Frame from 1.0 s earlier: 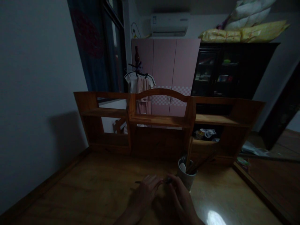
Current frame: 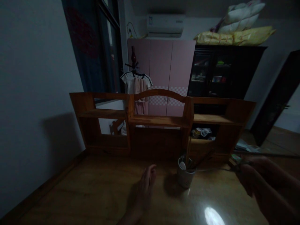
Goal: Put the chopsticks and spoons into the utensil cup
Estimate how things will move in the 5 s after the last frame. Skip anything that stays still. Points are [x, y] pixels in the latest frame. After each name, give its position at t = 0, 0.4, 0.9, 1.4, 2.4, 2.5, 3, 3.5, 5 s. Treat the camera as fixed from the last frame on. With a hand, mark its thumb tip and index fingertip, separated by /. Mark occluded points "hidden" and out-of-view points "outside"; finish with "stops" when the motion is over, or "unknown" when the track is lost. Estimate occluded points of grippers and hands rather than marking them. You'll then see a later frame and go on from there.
metal spoon: [218, 169] [211, 165] [195, 167] [190, 162] hidden hidden hidden hidden hidden
right hand: [241, 166]/[242, 170] [230, 161]/[230, 161] [203, 161]/[203, 162] [196, 165]/[195, 167] [197, 169]/[197, 173] [197, 170]/[197, 174] [212, 170]/[207, 165] [214, 167]/[213, 177] [190, 182]/[193, 165]

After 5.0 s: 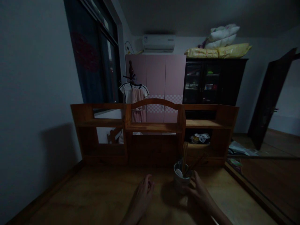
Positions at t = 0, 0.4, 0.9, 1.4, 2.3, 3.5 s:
white perforated utensil cup: [182, 179] [176, 177] [172, 184] [167, 191] [165, 194] [165, 192]
bunch of chopsticks and spoons: [185, 167] [178, 166] [169, 170] [159, 176] [148, 179] [145, 175]
right hand: [186, 186]/[188, 170] [175, 188]/[177, 173] unknown

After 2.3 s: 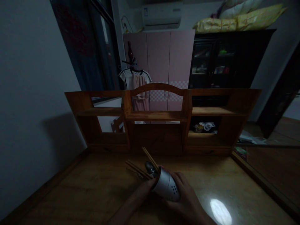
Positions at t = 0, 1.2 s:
left hand: [160, 174]/[163, 169] [158, 171]/[159, 163]

